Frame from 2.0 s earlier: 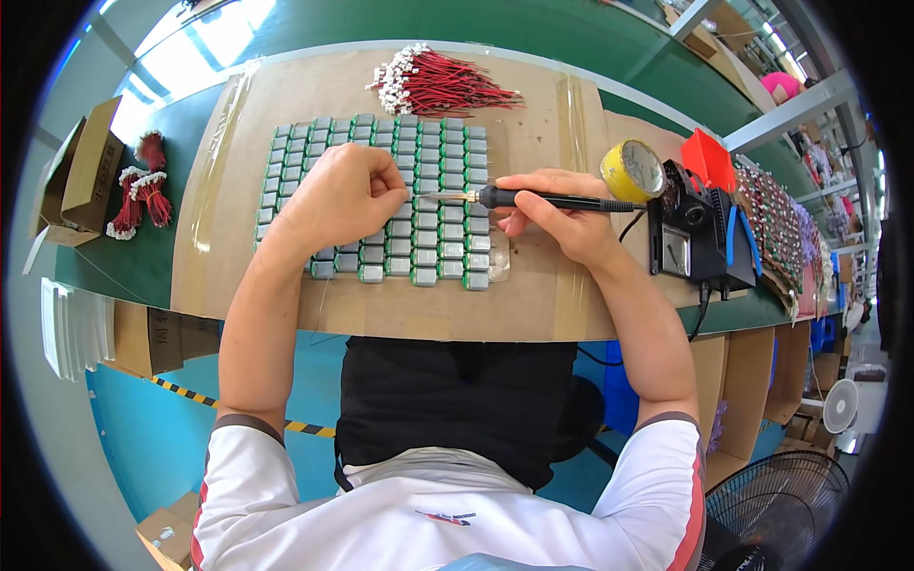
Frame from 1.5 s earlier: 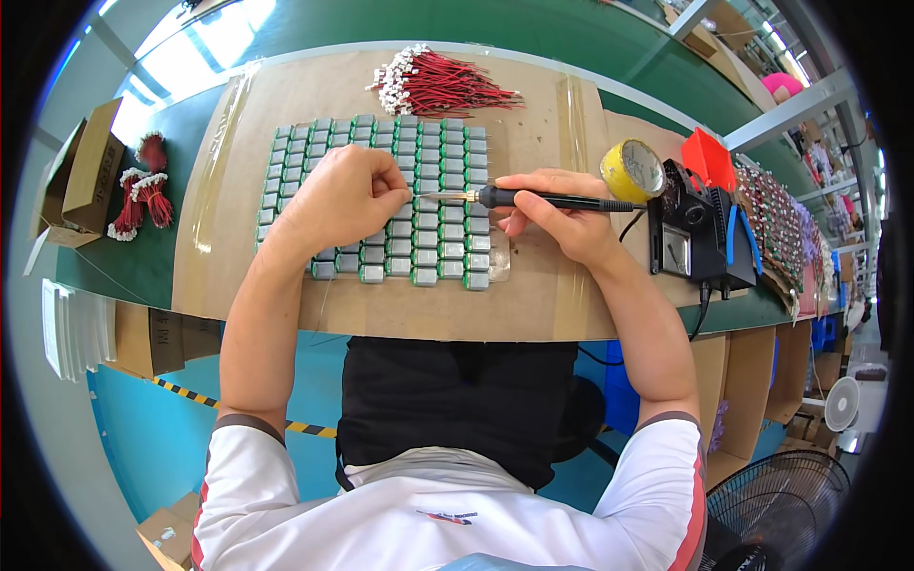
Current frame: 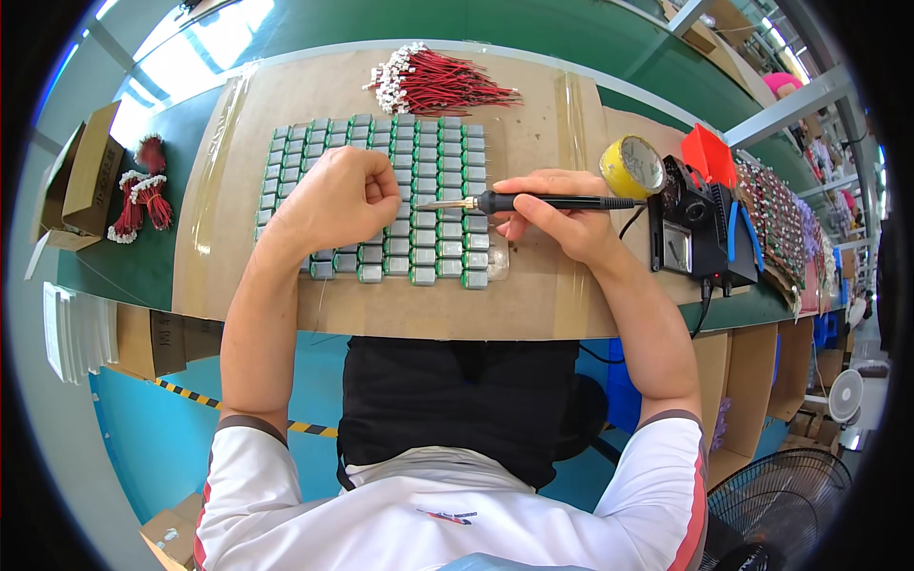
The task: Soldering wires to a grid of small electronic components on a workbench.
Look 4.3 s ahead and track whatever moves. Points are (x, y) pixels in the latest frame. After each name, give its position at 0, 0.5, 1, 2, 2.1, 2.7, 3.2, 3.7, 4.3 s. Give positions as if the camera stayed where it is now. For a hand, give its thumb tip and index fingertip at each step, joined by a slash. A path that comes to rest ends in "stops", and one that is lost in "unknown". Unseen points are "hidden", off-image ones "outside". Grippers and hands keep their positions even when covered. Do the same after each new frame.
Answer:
black soldering iron: (525, 202) (525, 202) (524, 203) (525, 203) (525, 203) (525, 204) (525, 203) (540, 194) (534, 218)
thin solder wire: (403, 206) (405, 205) (406, 204) (409, 209) (409, 209) (412, 210) (414, 210) (416, 157) (402, 210)
left hand: (389, 202)/(380, 204) (391, 203)/(381, 205) (392, 202)/(383, 205) (394, 208)/(386, 210) (394, 209)/(386, 211) (393, 209)/(390, 212) (397, 211)/(394, 210) (412, 159)/(394, 170) (386, 199)/(378, 203)

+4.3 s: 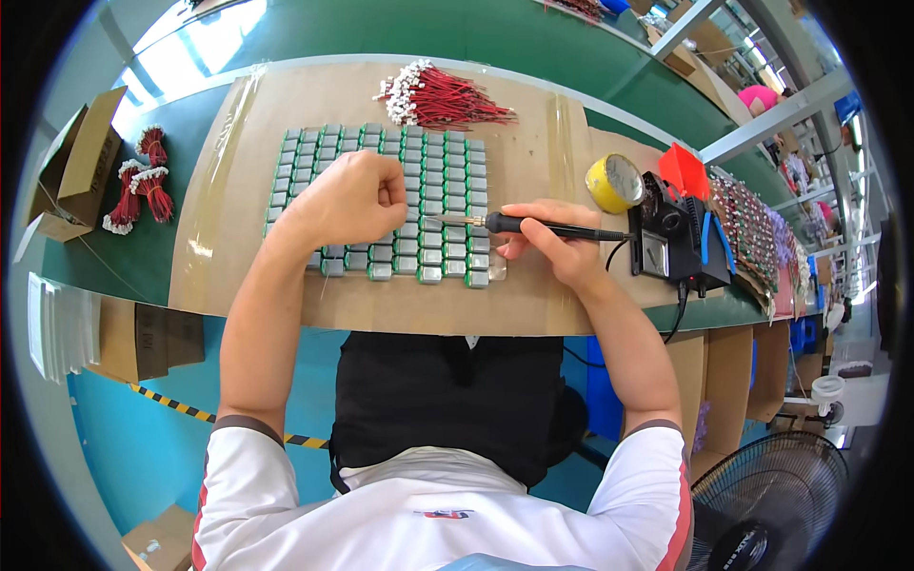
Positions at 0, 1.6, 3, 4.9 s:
thin solder wire: (408, 216) (413, 224) (414, 195) (413, 230)
left hand: (394, 204)/(386, 207) (397, 218)/(389, 220) (405, 186)/(391, 187) (396, 227)/(388, 227)

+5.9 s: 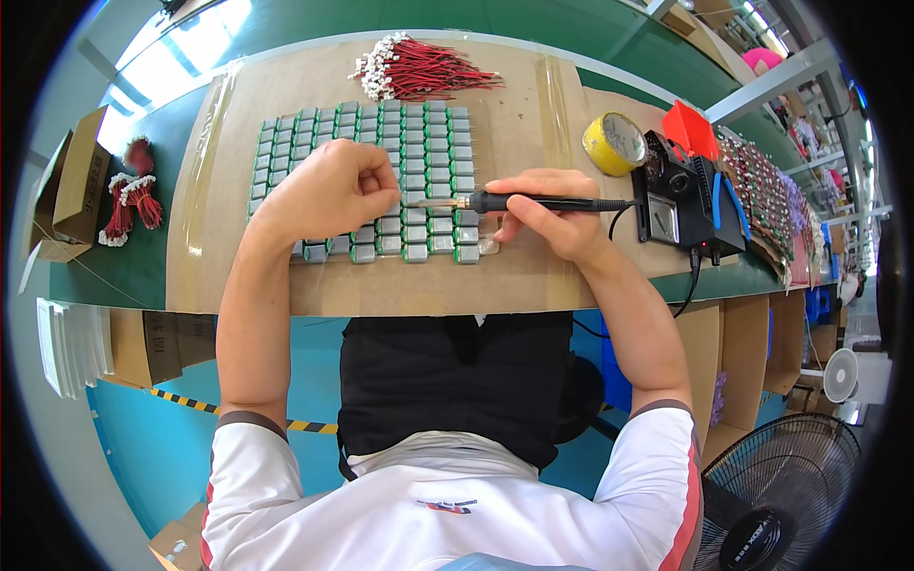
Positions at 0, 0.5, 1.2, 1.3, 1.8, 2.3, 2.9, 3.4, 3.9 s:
thin solder wire: (401, 198) (390, 188) (396, 217) (396, 218) (398, 218) (400, 218) (396, 184) (384, 192) (394, 211)
left hand: (392, 196)/(381, 195) (377, 191)/(370, 190) (374, 213)/(368, 214) (374, 213)/(368, 215) (376, 215)/(370, 217) (378, 215)/(372, 216) (388, 188)/(376, 190) (377, 193)/(370, 196) (380, 212)/(373, 213)
right hand: (512, 204)/(493, 189) (513, 207)/(495, 194) (513, 212)/(492, 199) (513, 212)/(492, 199) (512, 213)/(493, 201) (512, 214)/(492, 201) (521, 200)/(496, 186) (521, 214)/(498, 202) (524, 218)/(499, 205)

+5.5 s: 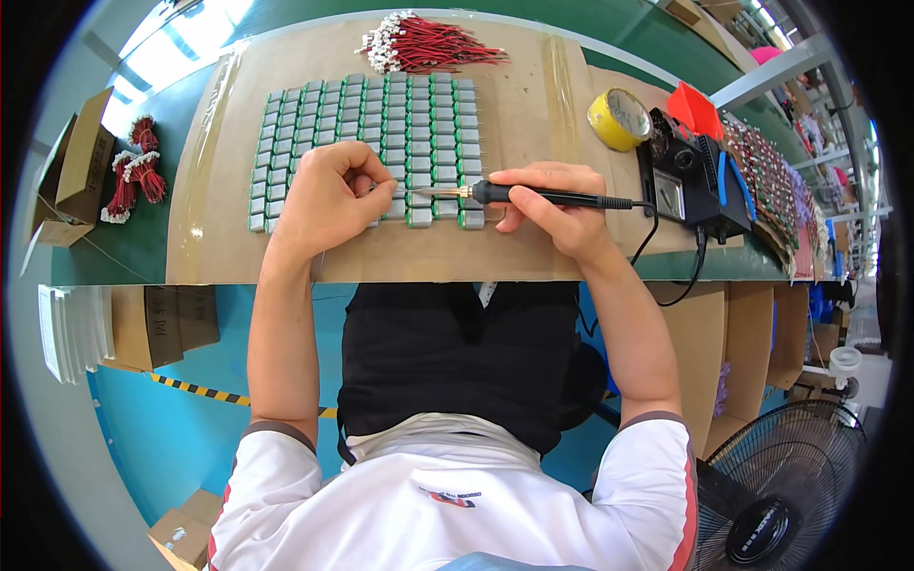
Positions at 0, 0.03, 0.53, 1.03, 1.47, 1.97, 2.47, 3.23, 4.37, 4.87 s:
thin solder wire: (398, 186) (398, 186) (401, 187) (402, 188) (404, 188) (397, 167) (398, 199) stops
left hand: (381, 189)/(374, 189) (381, 189)/(374, 188) (386, 191)/(377, 190) (387, 192)/(379, 191) (386, 191)/(380, 191) (385, 170)/(373, 175) (381, 200)/(374, 198) (385, 198)/(373, 197) stops

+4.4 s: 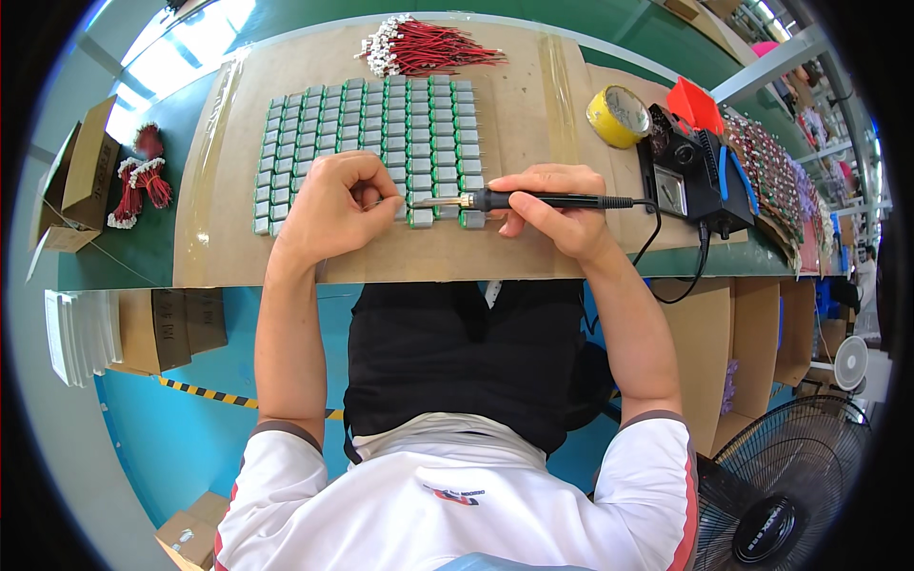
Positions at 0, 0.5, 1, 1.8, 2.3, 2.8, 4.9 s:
black soldering iron: hidden (525, 200) (524, 202) (523, 204) (523, 205) (523, 204) (525, 221)

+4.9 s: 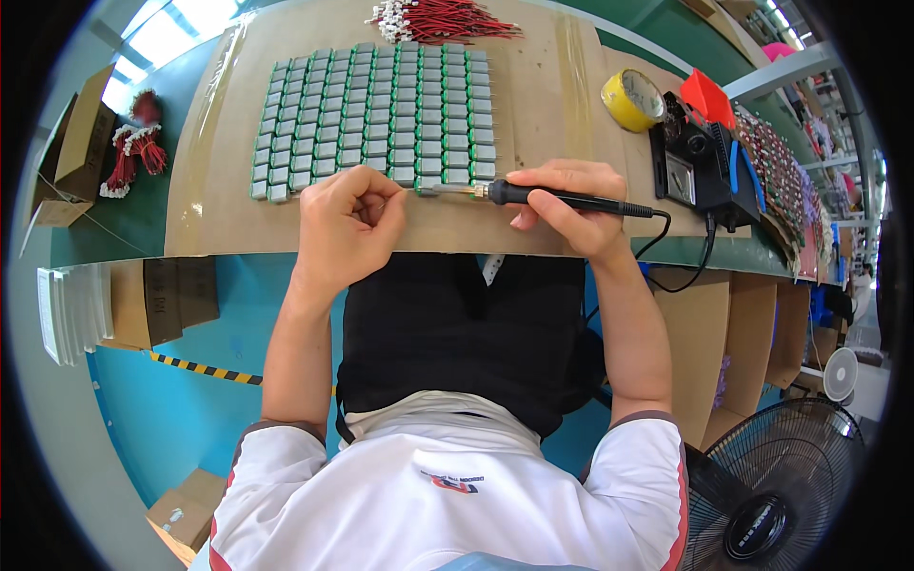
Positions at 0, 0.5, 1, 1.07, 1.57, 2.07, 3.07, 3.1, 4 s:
black soldering iron: (537, 196) (536, 197) (535, 198) (535, 198) (536, 197) (535, 198) (548, 95) (542, 97) (579, 28)
thin solder wire: hidden (408, 190) (409, 191) (410, 191) (411, 192) (412, 190) (457, 134) (468, 128) (436, 12)

